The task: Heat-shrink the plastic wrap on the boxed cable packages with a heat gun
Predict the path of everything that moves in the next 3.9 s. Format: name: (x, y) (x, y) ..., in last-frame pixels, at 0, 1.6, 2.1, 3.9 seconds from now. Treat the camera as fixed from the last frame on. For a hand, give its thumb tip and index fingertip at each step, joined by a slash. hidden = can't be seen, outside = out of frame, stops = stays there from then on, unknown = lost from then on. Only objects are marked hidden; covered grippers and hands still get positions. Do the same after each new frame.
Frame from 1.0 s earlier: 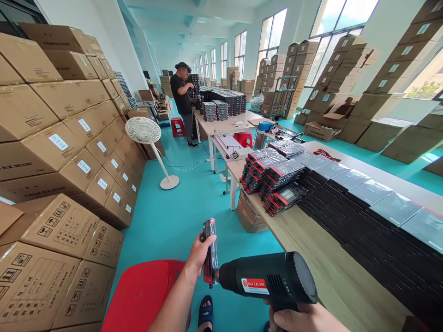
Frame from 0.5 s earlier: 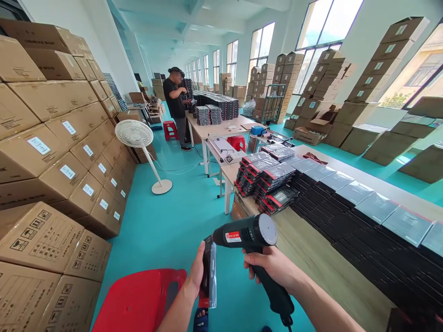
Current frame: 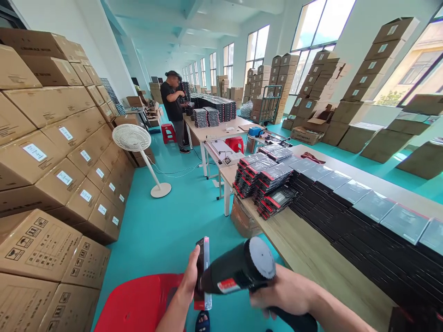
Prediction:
black heat gun: (244, 267) hidden (280, 238) hidden
black and red boxed cable package: (204, 273) (201, 246) (212, 259) (206, 252)
left hand: (198, 249)/(205, 248) (194, 235)/(205, 231) (208, 239)/(219, 241) (196, 243)/(202, 239)

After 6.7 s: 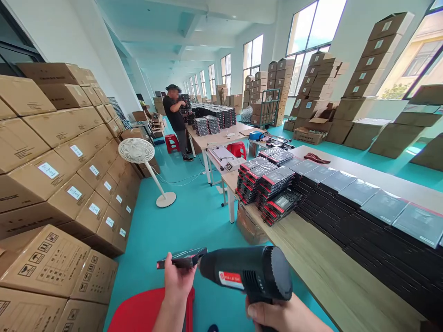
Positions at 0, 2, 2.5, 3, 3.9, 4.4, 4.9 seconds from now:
black heat gun: (249, 271) hidden (247, 234) (245, 307) (280, 260) (256, 263) (243, 270)
black and red boxed cable package: (183, 259) (191, 260) (197, 276) (190, 276) (206, 284) (204, 280) (204, 281)
left hand: (173, 253)/(179, 248) (188, 258)/(187, 253) (194, 276)/(196, 264) (189, 269)/(189, 260) (203, 262)/(217, 259) (200, 260)/(208, 263) (200, 260)/(207, 263)

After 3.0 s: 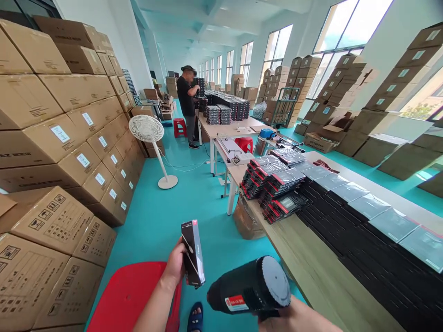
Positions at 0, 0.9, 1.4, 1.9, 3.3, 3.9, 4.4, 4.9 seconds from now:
black heat gun: (249, 289) (286, 254) (263, 252) (252, 256) (257, 222) (255, 218) (263, 255) (251, 257)
black and red boxed cable package: (193, 254) (208, 263) (206, 259) (206, 260) (200, 254) (200, 254) (193, 244) (187, 236)
left hand: (193, 247)/(193, 239) (207, 243)/(220, 243) (204, 240)/(211, 245) (204, 241)/(211, 244) (195, 240)/(205, 237) (195, 239)/(205, 231) (186, 231)/(194, 222) (179, 231)/(187, 225)
right hand: (264, 324)/(263, 319) (286, 267)/(276, 268) (262, 275)/(256, 272) (259, 298)/(259, 297) (260, 246)/(257, 244) (259, 245)/(256, 243) (268, 290)/(264, 285) (254, 283)/(249, 284)

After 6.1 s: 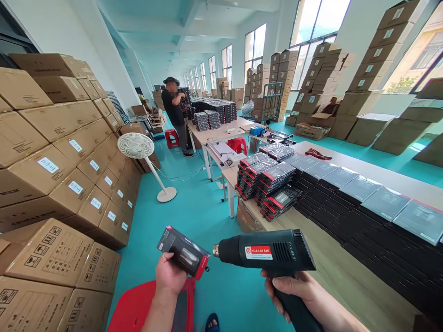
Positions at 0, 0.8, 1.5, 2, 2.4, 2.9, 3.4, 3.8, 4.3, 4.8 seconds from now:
black heat gun: (267, 253) (258, 250) (251, 247) (266, 239) (251, 248) (260, 233) (245, 240) (250, 277) (229, 239) (231, 243)
black and red boxed cable package: (183, 253) (189, 259) (193, 254) (197, 251) (192, 254) (198, 251) (189, 254) (183, 262) (184, 284) (192, 275)
left hand: (177, 252)/(180, 239) (181, 253)/(184, 248) (196, 260)/(201, 250) (191, 260)/(194, 248) (194, 260)/(197, 248) (191, 259)/(192, 247) (185, 252)/(188, 244) (174, 256)/(176, 251) (184, 254)/(196, 250) (189, 251)/(201, 251)

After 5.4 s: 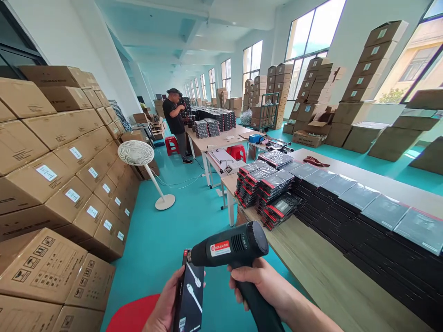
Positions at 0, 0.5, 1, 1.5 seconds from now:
black heat gun: (230, 248) (223, 257) (249, 268) (227, 301)
black and red boxed cable package: (190, 293) (191, 292) (178, 277) (179, 277)
left hand: (190, 266)/(201, 267) (190, 261)/(201, 261) (166, 269)/(176, 261) (174, 269)/(181, 264)
right hand: (235, 268)/(234, 267) (233, 292)/(233, 284) (250, 308)/(247, 303) (242, 331)/(243, 330)

